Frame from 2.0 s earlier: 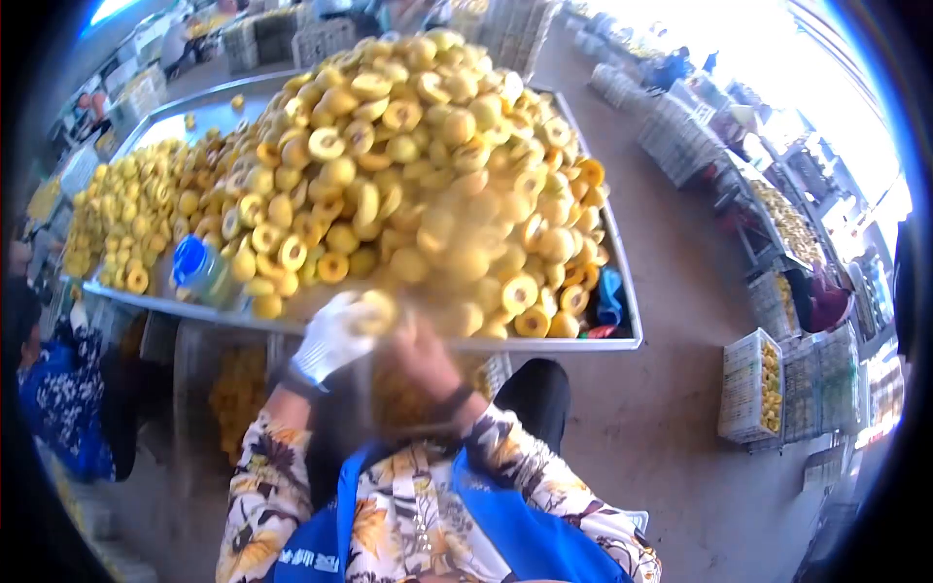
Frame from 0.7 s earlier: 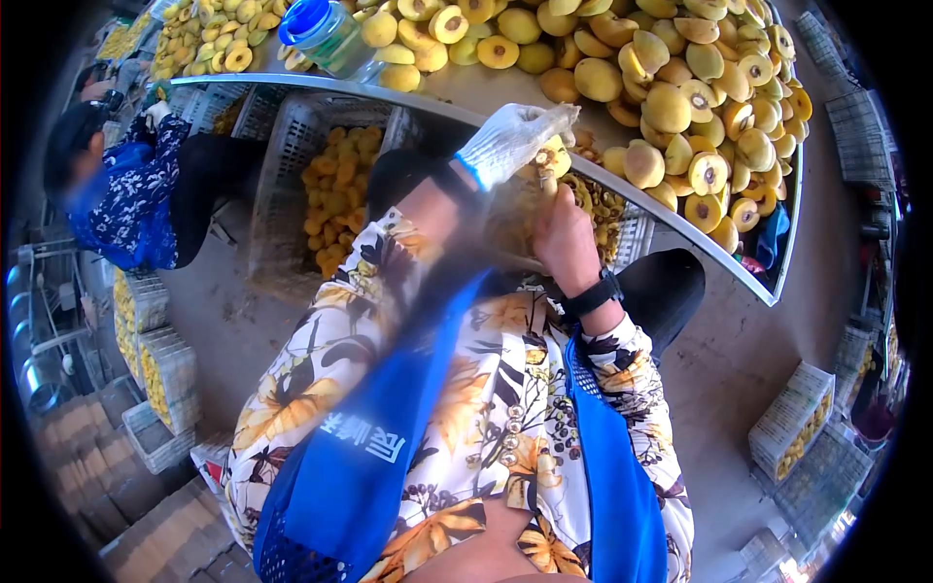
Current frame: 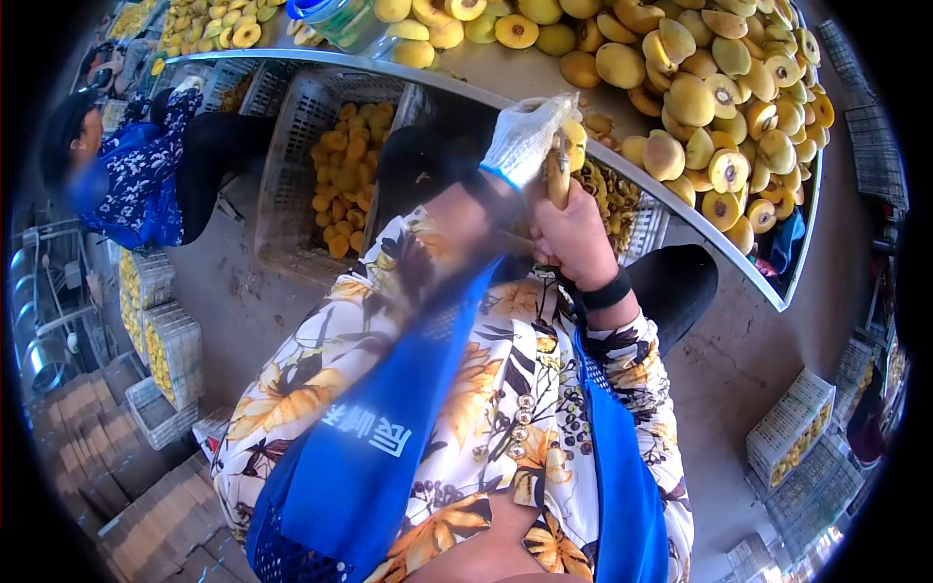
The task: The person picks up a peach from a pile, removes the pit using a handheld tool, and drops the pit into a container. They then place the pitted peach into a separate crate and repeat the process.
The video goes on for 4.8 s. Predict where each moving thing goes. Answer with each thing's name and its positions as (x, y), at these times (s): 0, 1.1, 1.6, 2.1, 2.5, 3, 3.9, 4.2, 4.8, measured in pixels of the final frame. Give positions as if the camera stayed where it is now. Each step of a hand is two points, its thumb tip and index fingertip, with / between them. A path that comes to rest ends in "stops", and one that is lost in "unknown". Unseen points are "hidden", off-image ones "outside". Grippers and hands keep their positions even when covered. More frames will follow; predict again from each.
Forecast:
wooden-handled pitting tool: (558, 169) (561, 142) (535, 188) (598, 166) (605, 118) (563, 155) (551, 173) (544, 175) (536, 207)
yellow peach half: (569, 144) (531, 130) hidden hidden hidden hidden hidden hidden hidden
yellow peach half: (516, 31) (516, 31) (516, 31) (527, 35) (560, 120) (556, 124) (559, 134) (557, 147) hidden
left hand: (575, 118)/(572, 115) (534, 132)/(539, 121) (436, 55)/(415, 44) (548, 50)/(534, 36) (557, 116)/(554, 87) (550, 112)/(549, 92) (555, 109)/(555, 102) (544, 105)/(553, 111) outside
right hand: (535, 201)/(534, 200) (539, 160)/(558, 151) (529, 204)/(546, 201) (579, 175)/(592, 174) (573, 124)/(575, 120) (551, 181)/(572, 181) (533, 200)/(547, 193) (529, 200)/(521, 204) (534, 226)/(549, 221)

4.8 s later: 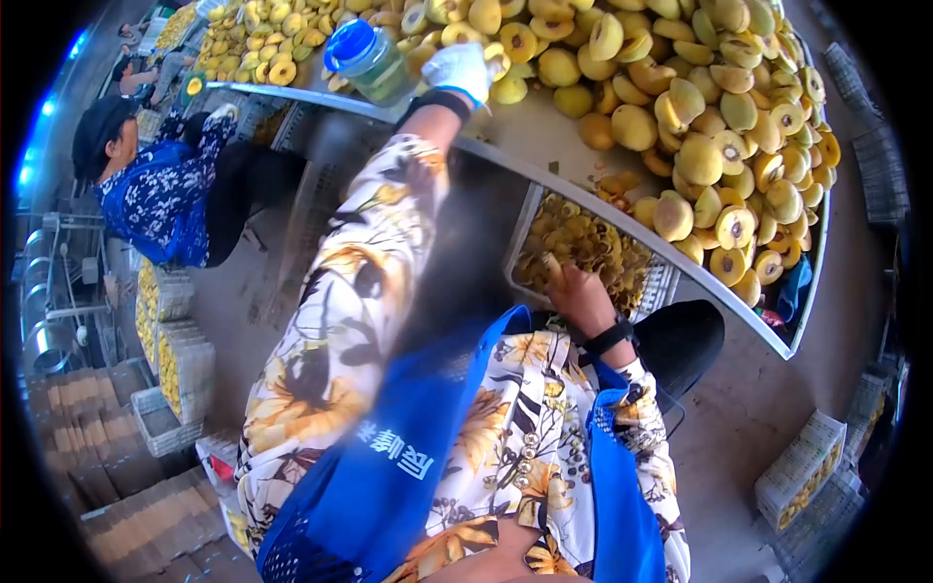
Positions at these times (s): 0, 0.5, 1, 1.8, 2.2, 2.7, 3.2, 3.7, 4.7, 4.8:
wooden-handled pitting tool: (551, 268) (613, 181) (585, 208) (557, 224) (556, 231) (555, 235) (554, 237) (546, 261) (580, 223) (587, 215)
yellow peach half: (493, 61) (573, 161) (568, 188) (558, 199) (561, 204) (563, 207) (567, 212) hidden hidden hidden
yellow peach half: (473, 92) (473, 92) (473, 92) (473, 92) (473, 92) (473, 92) (473, 92) (473, 92) (486, 101) (481, 114)
left hand: (497, 62)/(472, 57) (571, 156)/(565, 131) (553, 156)/(561, 154) (564, 191)/(557, 167) (560, 171)/(563, 182) (562, 176)/(567, 184) (559, 170)/(570, 182) (422, 125)/(409, 112) (458, 91)/(448, 80) (462, 95)/(448, 85)
right hand: (548, 286)/(562, 281) (583, 192)/(605, 174) (568, 227)/(592, 220) (543, 248)/(553, 235) (543, 253)/(554, 247) (540, 259)/(540, 256) (537, 269)/(537, 261) (537, 292)/(542, 277) (561, 237)/(577, 222) (567, 230)/(585, 214)

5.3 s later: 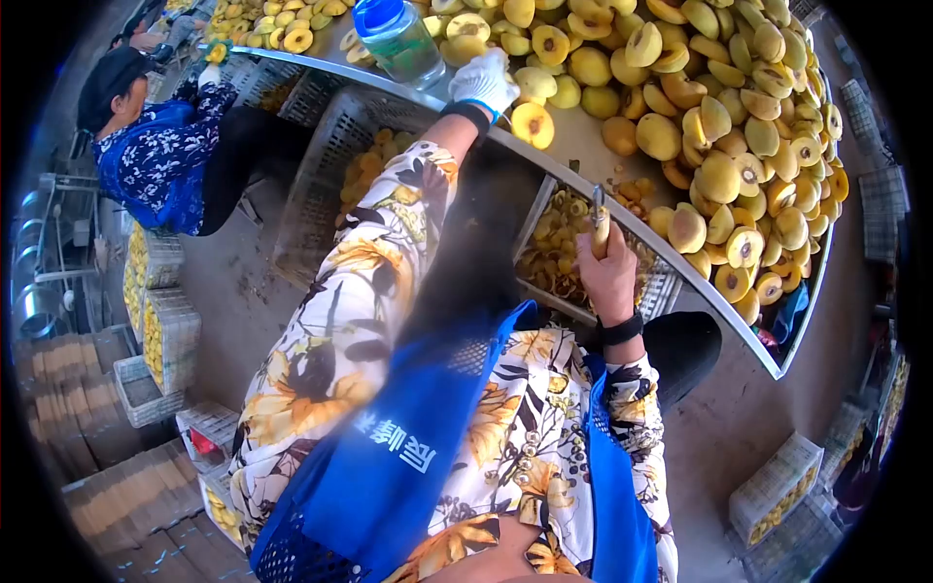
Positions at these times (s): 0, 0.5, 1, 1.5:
wooden-handled pitting tool: (599, 223) (656, 157) (610, 204) (593, 226)
yellow peach half: hidden (610, 160) (588, 167) (605, 187)
left hand: (510, 82)/(498, 60) (612, 129)/(615, 123) (587, 152)/(588, 137) (604, 172)/(609, 155)
right hand: (582, 238)/(598, 223) (630, 171)/(632, 154) (592, 217)/(612, 217) (578, 243)/(592, 241)

